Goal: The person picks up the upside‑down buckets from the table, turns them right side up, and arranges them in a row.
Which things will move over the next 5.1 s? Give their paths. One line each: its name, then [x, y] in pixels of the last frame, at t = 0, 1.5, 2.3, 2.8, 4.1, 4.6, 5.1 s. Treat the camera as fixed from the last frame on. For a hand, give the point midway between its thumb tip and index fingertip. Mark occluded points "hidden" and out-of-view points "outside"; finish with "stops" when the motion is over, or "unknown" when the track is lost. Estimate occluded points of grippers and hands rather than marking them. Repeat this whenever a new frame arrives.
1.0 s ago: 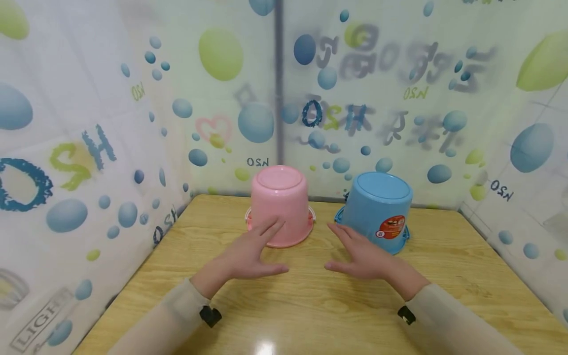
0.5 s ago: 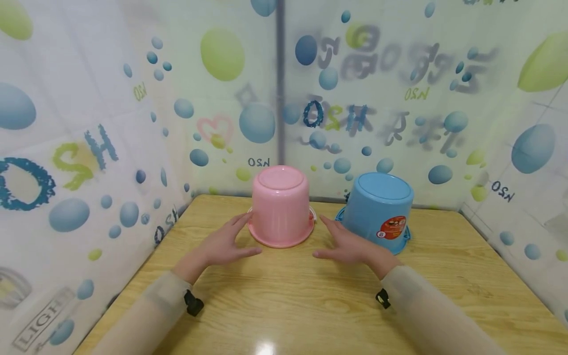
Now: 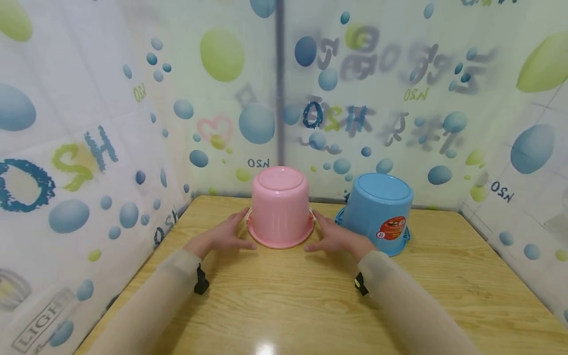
pink plastic bucket: [280, 205] [278, 205] [277, 199] [280, 195] [283, 181] [286, 192] [284, 196]
left hand: [247, 225] [250, 219] [245, 216] [246, 213] [247, 200] stops
right hand: [304, 227] [298, 222] [298, 216] unknown

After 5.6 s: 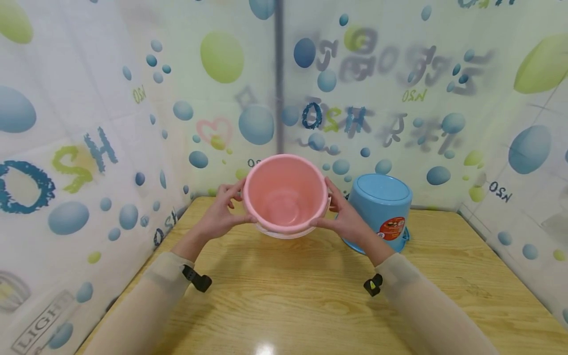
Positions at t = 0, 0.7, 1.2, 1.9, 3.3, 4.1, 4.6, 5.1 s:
left hand: [248, 198] [250, 191] [250, 192] [247, 188] [246, 182] [244, 178] [277, 191] [306, 219]
right hand: [313, 198] [314, 190] [312, 190] [307, 185] [306, 178] [309, 181] [321, 214] [348, 233]

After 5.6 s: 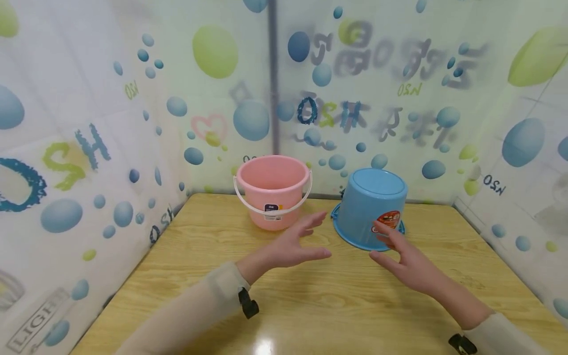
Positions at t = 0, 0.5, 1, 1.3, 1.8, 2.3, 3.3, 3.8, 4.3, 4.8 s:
blue plastic bucket: [371, 208] [371, 208] [371, 208] [371, 208] [373, 208] [373, 208] [370, 197] [371, 192] [370, 188] [372, 193]
left hand: [324, 231] [338, 236] [341, 226] [342, 224] [339, 220] [338, 219] [336, 208] [337, 202] [335, 197] [334, 195]
right hand: [369, 237] [398, 237] [402, 235] [397, 234] [391, 231] [390, 227] [395, 218] [400, 215] [403, 208] [403, 205]

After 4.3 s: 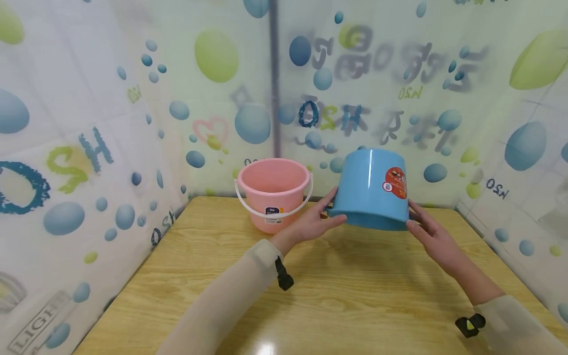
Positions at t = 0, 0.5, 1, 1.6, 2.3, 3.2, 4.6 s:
blue plastic bucket: [371, 191] [373, 196] [374, 207] [370, 207] stops
left hand: [336, 200] [335, 198] [336, 205] [330, 204] [329, 203] [331, 193] [333, 184]
right hand: [404, 211] [404, 208] [401, 212] [402, 216] [403, 215] [404, 201] [400, 194]

